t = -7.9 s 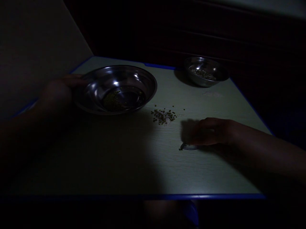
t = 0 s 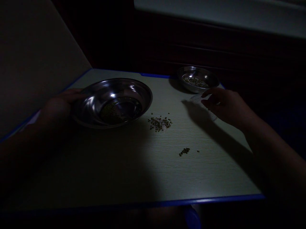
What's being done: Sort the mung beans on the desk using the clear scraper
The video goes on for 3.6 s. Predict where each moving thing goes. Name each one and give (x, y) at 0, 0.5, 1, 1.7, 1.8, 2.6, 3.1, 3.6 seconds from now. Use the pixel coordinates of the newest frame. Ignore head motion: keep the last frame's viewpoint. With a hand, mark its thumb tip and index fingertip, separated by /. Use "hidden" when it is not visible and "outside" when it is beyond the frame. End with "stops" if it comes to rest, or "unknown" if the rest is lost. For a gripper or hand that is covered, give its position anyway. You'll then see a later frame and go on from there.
clear plastic scraper: (200, 99) (178, 115) (172, 120) (175, 127) (175, 127) (177, 125) (180, 127) (180, 128)
small bunch of mung beans: hidden hidden (166, 125) (169, 132) stops
right hand: (204, 102)/(201, 99) (187, 120)/(178, 117) (183, 125)/(172, 122) (186, 134)/(175, 130) (186, 134)/(175, 130) (193, 136)/(182, 129) stops

